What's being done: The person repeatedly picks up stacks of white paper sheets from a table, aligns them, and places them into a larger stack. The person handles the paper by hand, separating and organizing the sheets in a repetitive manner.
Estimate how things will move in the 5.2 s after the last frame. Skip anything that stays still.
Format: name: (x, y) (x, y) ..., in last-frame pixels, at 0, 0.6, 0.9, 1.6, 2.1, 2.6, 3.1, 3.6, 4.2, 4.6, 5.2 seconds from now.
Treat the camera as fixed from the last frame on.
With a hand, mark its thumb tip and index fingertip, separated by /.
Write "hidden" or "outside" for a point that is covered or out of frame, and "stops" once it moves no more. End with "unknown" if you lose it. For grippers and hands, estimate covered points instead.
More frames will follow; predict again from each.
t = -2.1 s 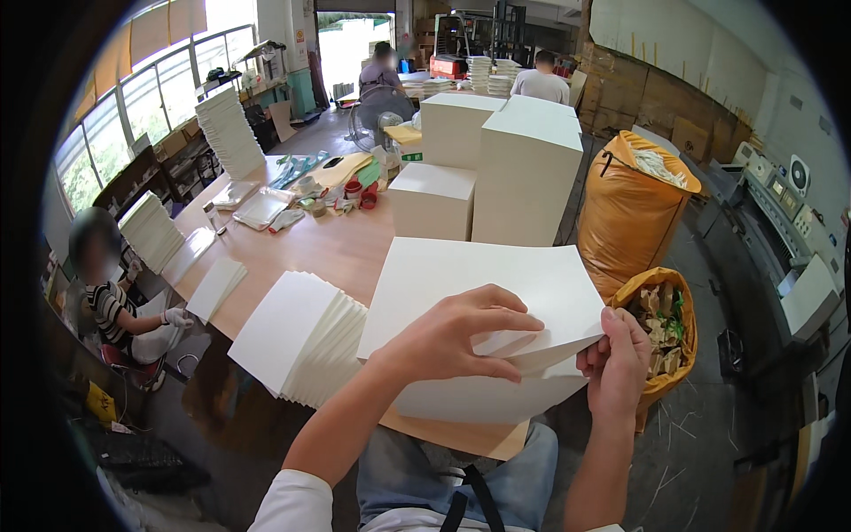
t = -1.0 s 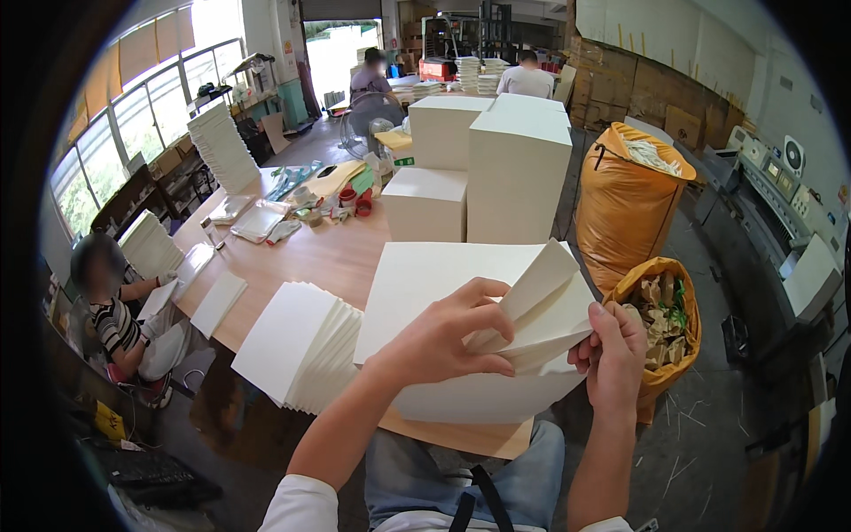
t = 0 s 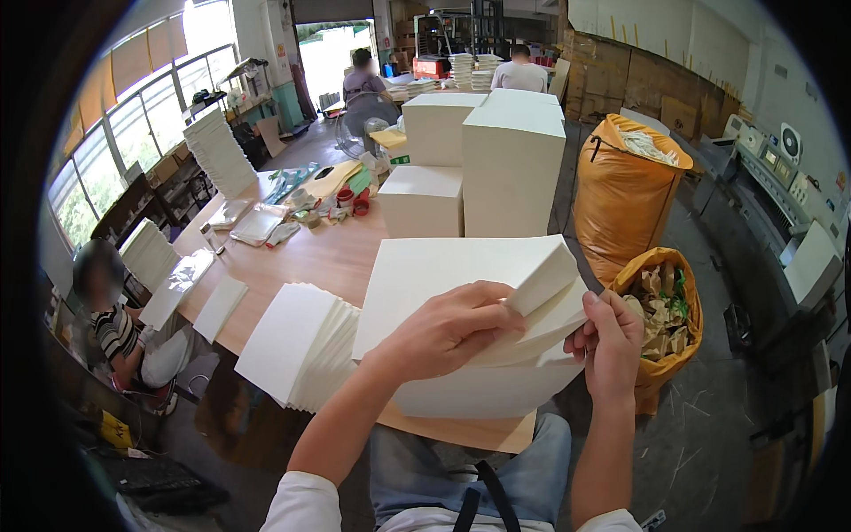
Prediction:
fanned batch of white paper sheets: (455, 282) (475, 284) (475, 281) (458, 283) (456, 278) (455, 281) (453, 282) (454, 280) (456, 278) (461, 287) (448, 282)
left hand: (504, 355)/(520, 325) (504, 365)/(534, 327) (508, 353)/(529, 319) (502, 330)/(527, 321) (510, 360)/(524, 321) (511, 350)/(526, 320) (515, 327)/(532, 306) (514, 355)/(533, 311) (516, 355)/(529, 319) (525, 360)/(556, 318) (532, 338)/(555, 277)
right hand: (587, 292)/(589, 328) (518, 379)/(524, 351) (517, 379)/(523, 345) (582, 292)/(584, 331) (584, 295)/(590, 331) (587, 293)/(587, 328) (580, 296)/(583, 334) (591, 294)/(589, 333) (600, 320)/(601, 342) (541, 385)/(534, 351) (600, 337)/(609, 342)

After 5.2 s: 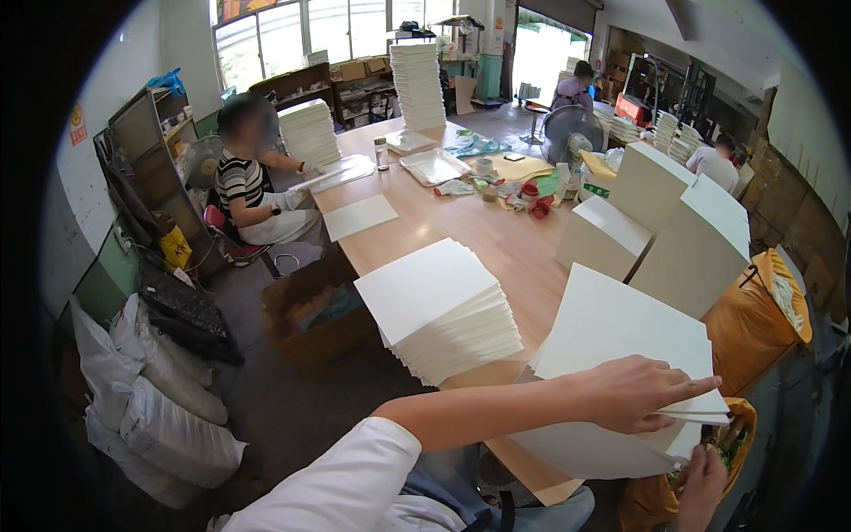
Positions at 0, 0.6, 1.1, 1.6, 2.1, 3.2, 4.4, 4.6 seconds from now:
fanned batch of white paper sheets: (628, 339) (634, 338) (654, 343) (651, 341) (647, 343) (647, 345) (639, 348) (639, 342)
left hand: (659, 425)/(706, 387) (652, 436)/(675, 414) (654, 418)/(684, 406) (639, 438)/(674, 413) (653, 418)/(687, 410) (650, 439)/(673, 418) (656, 417)/(695, 419) (653, 425)/(675, 421)
right hand: (692, 454)/(691, 462) (719, 414)/(705, 442) (716, 419)/(697, 450) (718, 414)/(699, 445) (716, 417)/(698, 443) (707, 440)/(694, 458) (696, 432)/(688, 460) (710, 423)/(696, 450)

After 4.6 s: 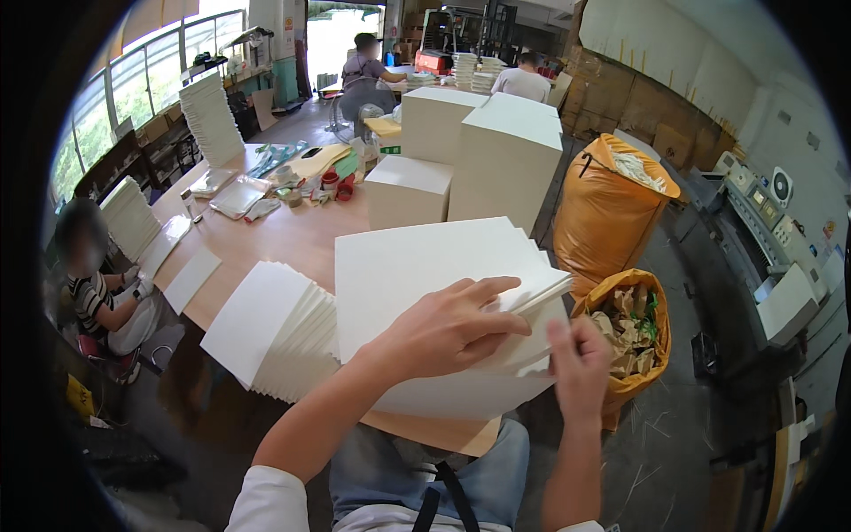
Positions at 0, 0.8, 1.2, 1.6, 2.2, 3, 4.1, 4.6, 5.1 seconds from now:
fanned batch of white paper sheets: (436, 277) (444, 274) (439, 272) (443, 275) (439, 273) (442, 273) (453, 323) (442, 326) (224, 281)
left hand: (499, 347)/(521, 333) (496, 344)/(532, 322) (505, 364)/(515, 336) (500, 350)/(527, 330) (500, 361)/(527, 333) (503, 366)/(521, 335) (379, 409)/(379, 392) (383, 389)/(393, 374) (199, 362)/(209, 348)
right hand: (566, 317)/(566, 349) (573, 320)/(564, 356) (567, 316)/(561, 345) (553, 325)/(551, 355) (569, 321)/(560, 350) (575, 337)/(569, 354) (492, 379)/(507, 353) (491, 381)/(505, 356) (495, 375)/(513, 347)

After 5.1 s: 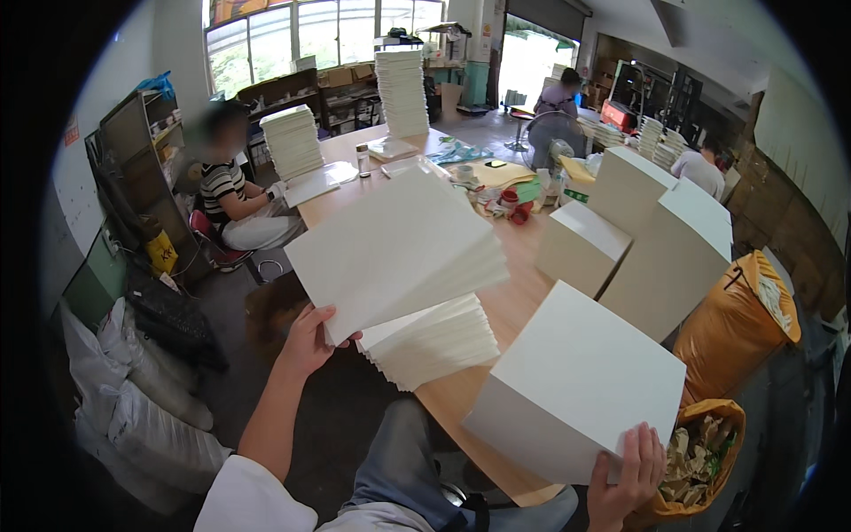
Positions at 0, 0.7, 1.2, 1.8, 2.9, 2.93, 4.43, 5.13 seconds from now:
fanned batch of white paper sheets: (392, 250) (397, 286) (394, 288) (387, 265) (323, 190) (324, 190) (331, 188) (331, 188)
staggered pile of white paper: (428, 339) (428, 339) (430, 315) (412, 288) (345, 209) stops
left hand: (328, 308)/(343, 300) (349, 311)/(366, 318) (429, 390)/(436, 376) (430, 357)/(443, 344) (367, 252)/(364, 243) (368, 253)/(365, 244) (495, 361)/(505, 329) (486, 352)/(498, 322)
right hand: (605, 452)/(630, 434) (625, 476)/(656, 450) (532, 499)/(541, 493) (498, 497)/(516, 489) (485, 481)/(500, 475) (484, 481)/(499, 476) (677, 464)/(678, 434) (632, 464)/(662, 436)

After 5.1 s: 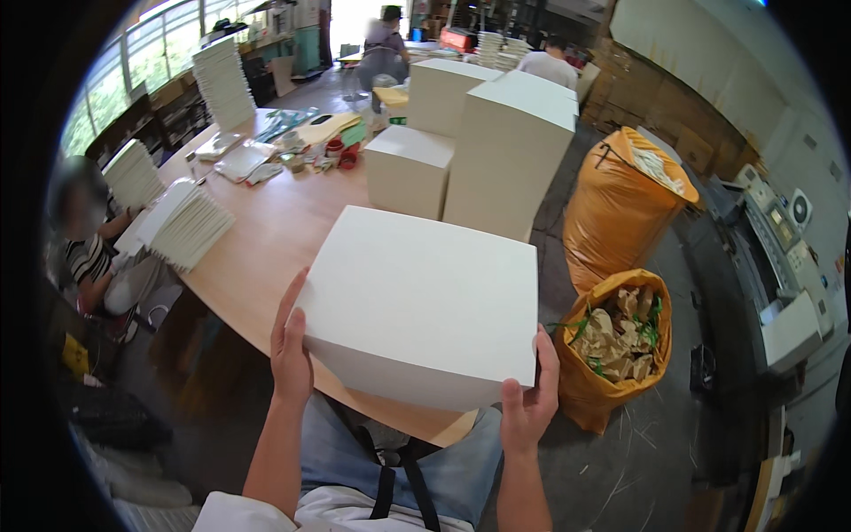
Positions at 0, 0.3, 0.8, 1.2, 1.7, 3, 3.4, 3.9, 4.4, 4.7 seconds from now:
left hand: (297, 308)/(305, 274) (296, 314)/(305, 274) (349, 350)/(318, 273) (354, 346)/(323, 280) (356, 209)/(386, 211) (356, 224)/(382, 226) (353, 229)/(378, 229) (332, 379)/(343, 373) (334, 368)/(347, 364) (313, 357)/(326, 350)
right hand: (505, 378)/(538, 335) (499, 383)/(539, 338) (513, 373)/(550, 334) (515, 372)/(551, 335) (513, 377)/(552, 340) (543, 382)/(543, 348) (550, 395)/(534, 368) (526, 385)/(513, 367) (531, 349)/(508, 327) (533, 351)/(509, 329)

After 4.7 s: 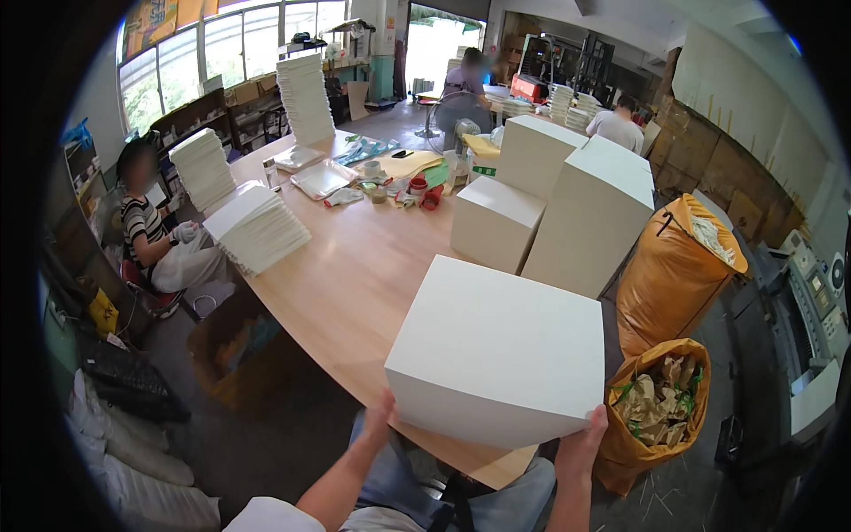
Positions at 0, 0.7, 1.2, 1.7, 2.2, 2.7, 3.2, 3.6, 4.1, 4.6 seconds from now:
thick squared stack of white paper: (499, 352) (494, 415) stops
left hand: (381, 386)/(393, 381) (535, 372)/(526, 366) (527, 370)/(542, 359) (525, 406)/(548, 362) (526, 383)/(551, 364) (532, 383)/(555, 358) (534, 391)/(555, 362) (525, 394)/(547, 371) (523, 397)/(552, 369) (523, 407)/(567, 380)
right hand: (603, 409)/(580, 388) (599, 407)/(601, 420) (593, 374)/(608, 406) (625, 351)/(618, 386) (620, 349)/(611, 385) (619, 352)/(606, 386) (613, 355)/(603, 389) (625, 375)/(618, 404) (610, 371)/(599, 399) (534, 425)/(540, 400)

